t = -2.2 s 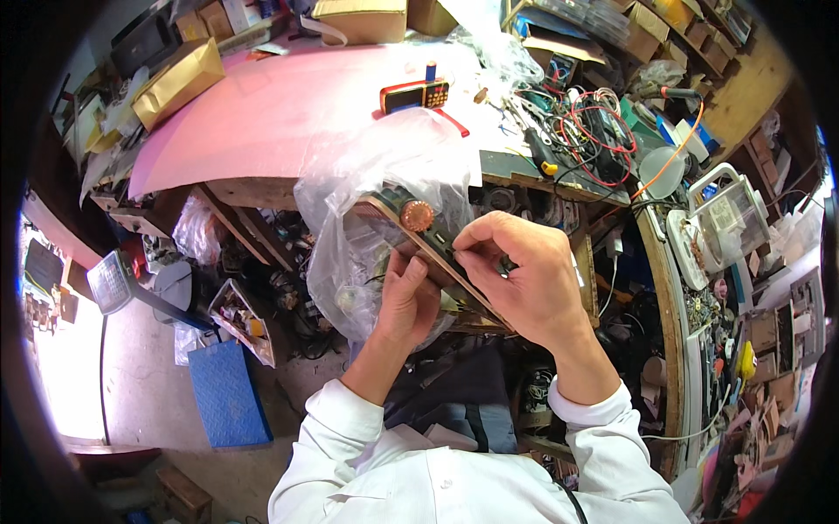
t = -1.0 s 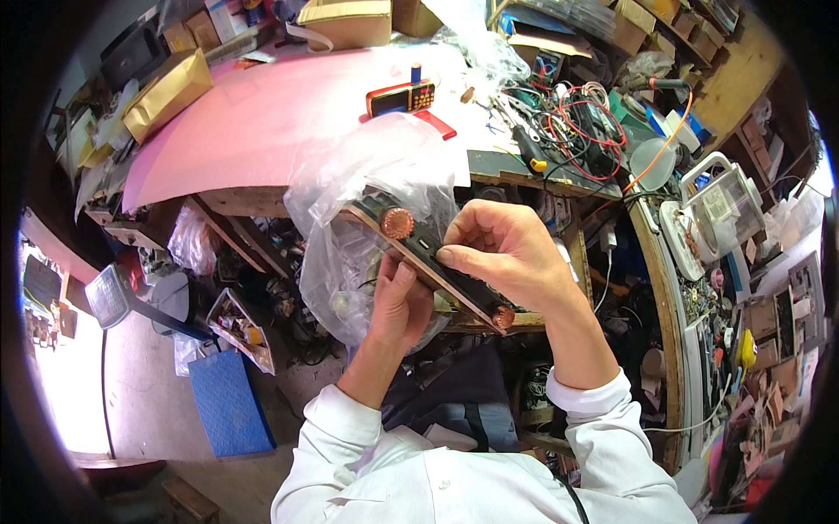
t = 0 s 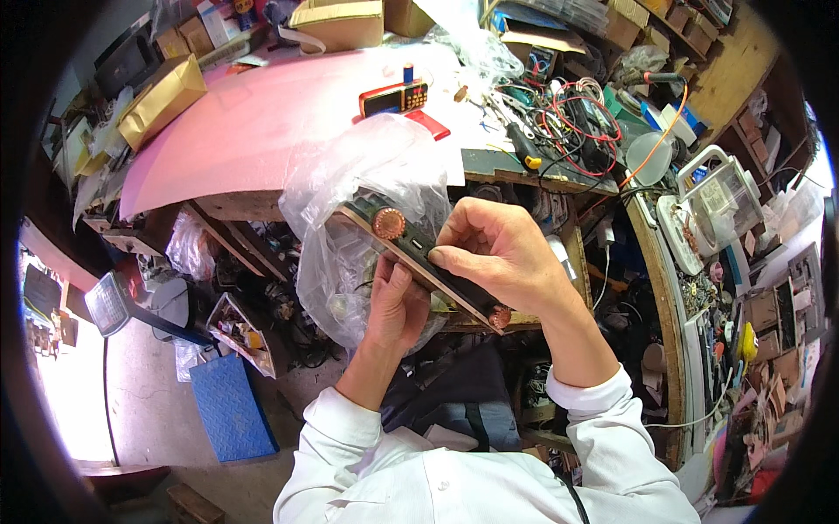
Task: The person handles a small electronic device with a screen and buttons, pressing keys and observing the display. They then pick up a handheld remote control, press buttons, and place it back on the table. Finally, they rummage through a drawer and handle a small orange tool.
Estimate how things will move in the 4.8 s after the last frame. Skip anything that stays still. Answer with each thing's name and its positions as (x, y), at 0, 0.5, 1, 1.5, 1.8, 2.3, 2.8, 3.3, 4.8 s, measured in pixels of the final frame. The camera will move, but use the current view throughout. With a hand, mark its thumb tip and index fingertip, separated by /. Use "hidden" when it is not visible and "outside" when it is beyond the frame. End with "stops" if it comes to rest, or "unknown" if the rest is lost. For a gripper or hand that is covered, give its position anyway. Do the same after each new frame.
red and black portable video player: (418, 265) (419, 265) (419, 267) (419, 263) (419, 263) (416, 256) (412, 253) (415, 248) (410, 236)
clear plastic bag: (351, 233) (352, 234) (352, 235) (353, 233) (352, 232) (346, 239) (347, 241) (348, 245) (341, 271)
left hand: (400, 263)/(409, 245) (398, 264)/(410, 240) (404, 264)/(408, 247) (401, 260)/(411, 242) (395, 263)/(412, 238) (391, 259)/(411, 235) (384, 257)/(411, 236) (389, 254)/(412, 232) (389, 245)/(405, 232)
right hand: (438, 258)/(448, 251) (435, 255)/(447, 249) (438, 257)/(447, 251) (434, 252)/(446, 246) (438, 249)/(445, 244) (480, 229)/(481, 231) (462, 246)/(458, 240) (456, 260)/(447, 248) (458, 281)/(453, 237)

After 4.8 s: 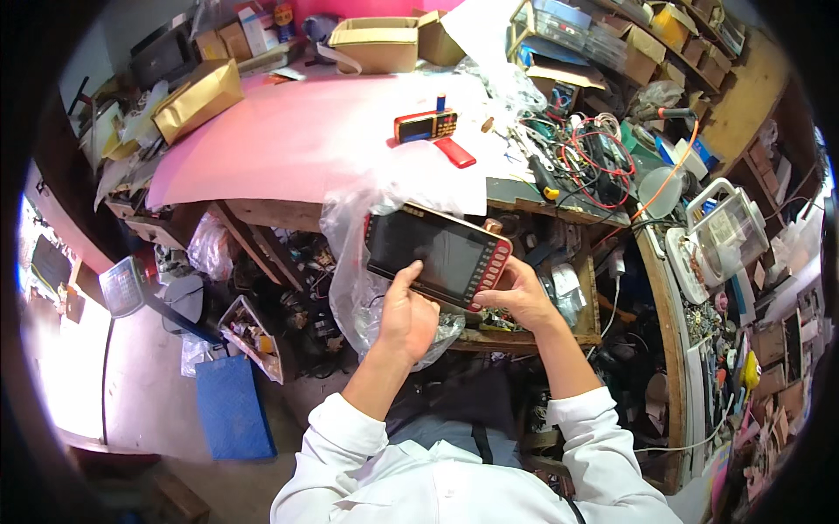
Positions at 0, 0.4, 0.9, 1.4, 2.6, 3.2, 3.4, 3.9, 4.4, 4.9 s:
red and black portable video player: (435, 255) (436, 258) (431, 258) (429, 259) (453, 260) (453, 262) (443, 257) (452, 194) (543, 231) (519, 272)
clear plastic bag: (367, 282) (365, 280) (383, 308) (396, 329) (496, 309) stops
left hand: (415, 261)/(430, 251) (430, 325)/(418, 280) (349, 181)/(362, 183) (341, 234)/(373, 240) (382, 242)/(398, 248) (384, 253)/(390, 245) (368, 243)/(375, 231) (342, 173)/(372, 183) (468, 203)/(485, 203) (462, 258)/(471, 246)
right hand: (476, 301)/(475, 259) (479, 298)/(474, 261) (480, 301)/(477, 262) (481, 301)/(475, 265) (503, 266)/(498, 257) (502, 264)/(502, 254) (499, 255)/(499, 242) (521, 205)/(523, 181) (586, 247)/(593, 223) (555, 285)/(564, 264)

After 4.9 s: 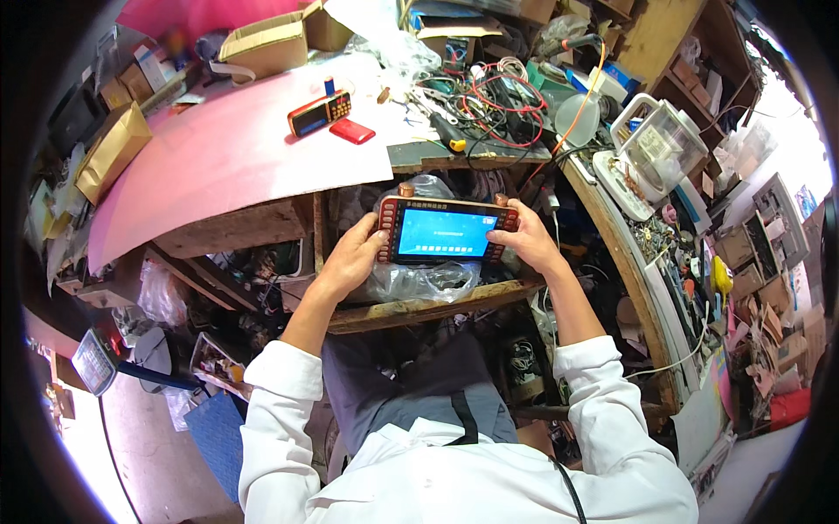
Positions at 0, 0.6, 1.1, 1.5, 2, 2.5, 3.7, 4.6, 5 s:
left hand: (384, 233)/(391, 219) (382, 241)/(384, 232) (375, 245)/(374, 234) (379, 251)/(366, 232) (407, 287)/(379, 301) (411, 299)/(383, 309) (401, 266)/(382, 283) (303, 129)/(288, 115) (285, 127)/(284, 121)
right hand: (488, 235)/(492, 212) (479, 218)/(486, 209) (481, 219)/(490, 203) (522, 231)/(526, 247) (522, 242)/(529, 261) (512, 244)/(522, 258) (505, 246)/(518, 259) stops

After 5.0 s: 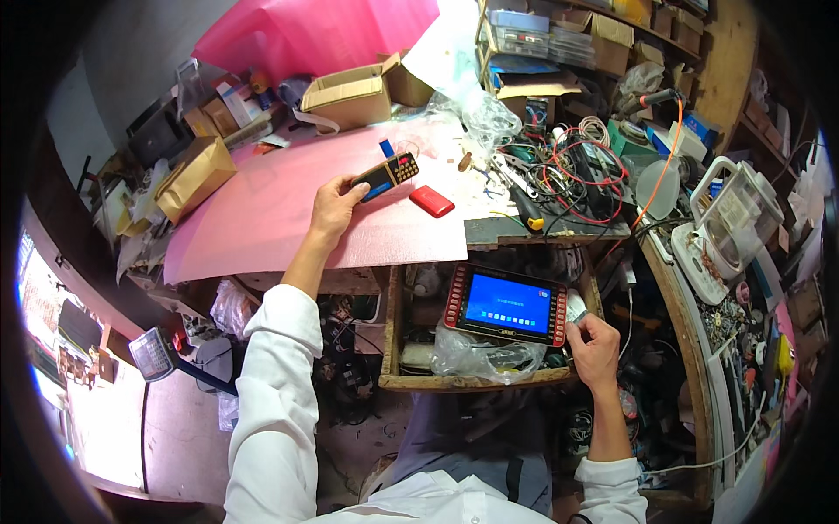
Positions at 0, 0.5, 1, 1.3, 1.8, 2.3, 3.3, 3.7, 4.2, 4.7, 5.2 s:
small red and black radio with keypad: (383, 178) (376, 198) stops
left hand: (363, 187)/(362, 180) (353, 206)/(355, 186) (348, 200)/(352, 191) (347, 200)/(352, 193) (351, 198)/(355, 194) (347, 200)/(352, 195) stops
right hand: (569, 325)/(580, 335) (565, 326)/(577, 335) (567, 329)/(579, 337) (567, 330)/(579, 338) (552, 316)/(561, 329) (434, 213)/(440, 203) (402, 194)/(399, 194) stops

